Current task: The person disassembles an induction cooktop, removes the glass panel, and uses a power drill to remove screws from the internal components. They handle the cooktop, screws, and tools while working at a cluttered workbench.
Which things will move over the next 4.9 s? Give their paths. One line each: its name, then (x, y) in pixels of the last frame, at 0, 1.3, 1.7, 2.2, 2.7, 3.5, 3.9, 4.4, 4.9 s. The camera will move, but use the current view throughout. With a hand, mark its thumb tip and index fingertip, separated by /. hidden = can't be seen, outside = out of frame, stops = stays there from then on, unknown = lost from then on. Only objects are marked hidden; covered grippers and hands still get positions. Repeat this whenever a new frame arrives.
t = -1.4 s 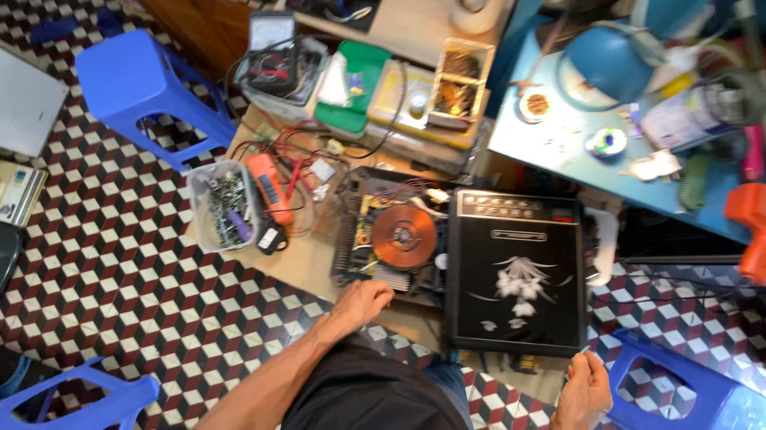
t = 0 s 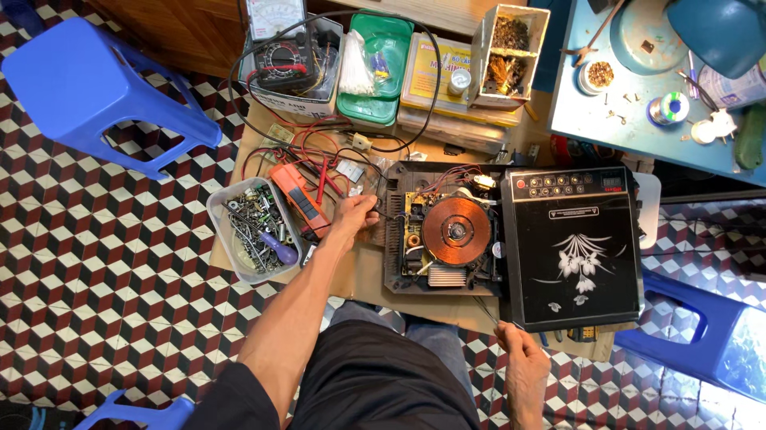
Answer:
black power cord: (438, 66) (441, 59) (431, 57) (433, 61) (436, 70) (439, 74) (442, 84) stops
left hand: (374, 197)/(377, 200) (367, 192)/(376, 173) (372, 205)/(374, 194) (383, 189)/(376, 188) (379, 194)/(375, 188) (404, 197)/(401, 191) stops
right hand: (513, 325)/(501, 324) (398, 212)/(395, 204) (399, 208)/(396, 201) (408, 187)/(414, 185) (417, 201)/(421, 191) (475, 251)/(477, 237) (468, 291)/(474, 281) (456, 285)/(463, 273) (449, 291)/(456, 278)

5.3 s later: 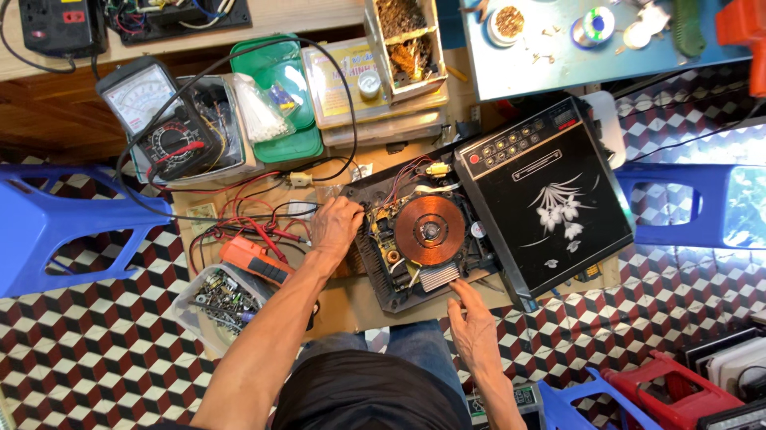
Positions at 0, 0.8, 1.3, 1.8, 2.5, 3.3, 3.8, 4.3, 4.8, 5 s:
black glass cooktop panel with flower print: (545, 198) (543, 214) (542, 210) (550, 211) (519, 264) (429, 244) (429, 231) (434, 230) (432, 233) (439, 232)
black induction cooktop base: (419, 229) (332, 202) stops
left hand: (362, 216)/(360, 210) (489, 283)/(473, 270) (504, 259)/(475, 248) (505, 254)/(481, 247) (452, 250)/(431, 243) (413, 173)/(393, 174) (414, 156)/(390, 157) (426, 157)/(398, 159) (422, 161)/(394, 164) (432, 160)/(404, 162)
right hand: (453, 300)/(454, 283) (626, 194)/(632, 191) (600, 179)/(605, 178) (605, 182)/(607, 184) (583, 282)/(576, 283) (461, 303)/(452, 312) (463, 284)/(451, 298) (466, 281)/(452, 293) (469, 286)/(456, 300) (475, 287)/(461, 297)

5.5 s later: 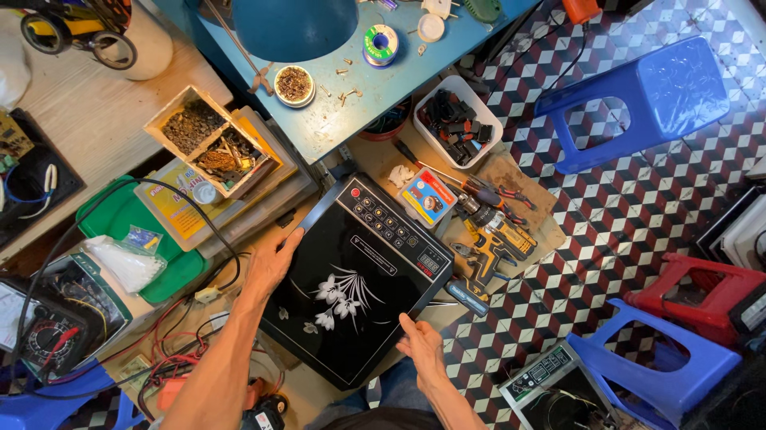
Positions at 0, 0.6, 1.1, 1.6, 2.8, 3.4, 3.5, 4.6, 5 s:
black induction cooktop base: (244, 302) (244, 302) (244, 302) (244, 302) (244, 302) (358, 279) (357, 278) (362, 273) (361, 287)
left hand: (298, 233)/(289, 248) (290, 240)/(282, 239) (303, 240)/(284, 230) (305, 243)/(284, 230) (298, 357)/(285, 354) (339, 387)/(319, 388) (339, 387)/(318, 391) (323, 379)/(314, 381) (291, 363)/(289, 355)
right hand: (405, 317)/(403, 329) (401, 318)/(398, 332) (403, 316)/(401, 327) (407, 317)/(402, 330) (448, 281)/(452, 277) (421, 259)/(436, 242) (421, 259)/(434, 240) (413, 247)/(418, 227) (401, 243)/(408, 240)

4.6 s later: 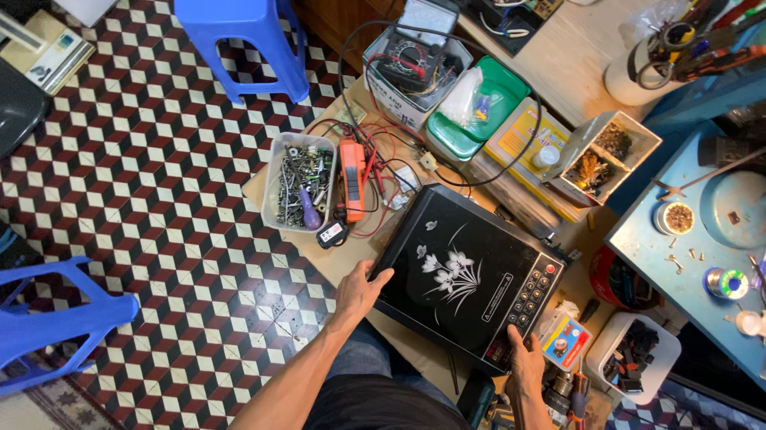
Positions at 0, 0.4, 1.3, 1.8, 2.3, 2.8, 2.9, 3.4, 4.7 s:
black glass cooktop panel with flower print: (467, 277) (454, 278) (429, 319) (438, 305) (459, 279) (460, 261) (461, 250) hidden hidden
black induction cooktop base: (464, 281) (454, 280) (432, 324) (430, 342) (464, 307) (463, 272) (462, 266) (422, 297) (407, 303)
left hand: (391, 270)/(371, 260) (405, 240)/(392, 233) (382, 259)/(360, 250) (381, 247)/(380, 238) (384, 270)/(397, 219) (399, 247)/(393, 209) (403, 246)/(391, 205) (379, 257)/(356, 250) (369, 264)/(345, 255)
right hand: (511, 325)/(519, 325) (514, 313)/(506, 318) (509, 349)/(500, 356) (526, 339)/(523, 330) (559, 331)/(540, 315) (559, 314)/(544, 299) (562, 306)/(558, 300) (514, 335)/(483, 327) (497, 257)/(504, 256)

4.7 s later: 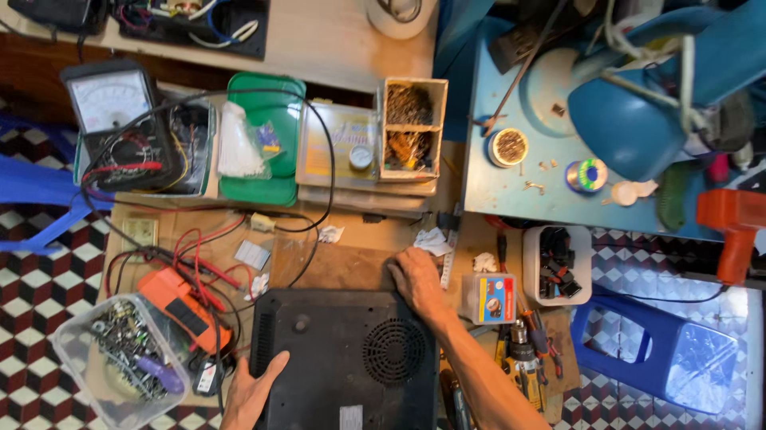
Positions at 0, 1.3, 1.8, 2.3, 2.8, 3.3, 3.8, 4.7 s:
black induction cooktop base: (345, 361) (369, 284) (359, 294) (356, 300) (363, 300) (371, 307) stops
clear plastic tub of screws: (120, 361) (120, 361) (120, 361) (120, 361) (120, 361) (120, 361) (120, 361) (175, 329)
left hand: (282, 359)/(260, 357) (314, 270)/(295, 280) (309, 283)/(285, 292) (303, 288)/(283, 298) (315, 299)/(287, 290) (308, 302)/(277, 290) (290, 367)/(254, 345) (149, 372)/(147, 352)
right hand: (389, 270)/(394, 265) (468, 279)/(473, 277) (424, 318)/(454, 307) (427, 328)/(454, 317) (403, 330)/(427, 300) (389, 330)/(406, 296) (359, 354)/(358, 318) (318, 378)/(331, 345)

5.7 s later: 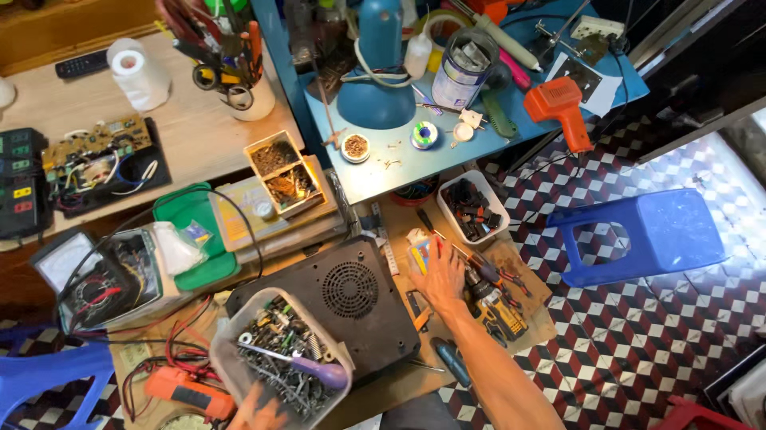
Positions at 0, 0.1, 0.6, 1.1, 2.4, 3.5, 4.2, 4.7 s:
clear plastic tub of screws: (283, 357) (323, 329) (398, 251) (410, 241) (396, 236) stops
small clear plastic box with colorful label: (421, 254) (426, 243) (439, 221) (471, 215) (450, 192) (432, 184) stops
left hand: (274, 370)/(268, 355) (310, 351)/(303, 337) (379, 276)/(373, 261) (391, 262)/(385, 250) (309, 364)/(316, 353) (160, 429)/outside (160, 423)/(165, 429) (137, 424)/(144, 429)
right hand: (410, 263)/(437, 232) (415, 250)/(438, 224) (451, 212)/(459, 191) (492, 207)/(495, 209) (449, 219)/(465, 197) (337, 419)/(337, 378) outside/(334, 392) (345, 395)/(350, 367)

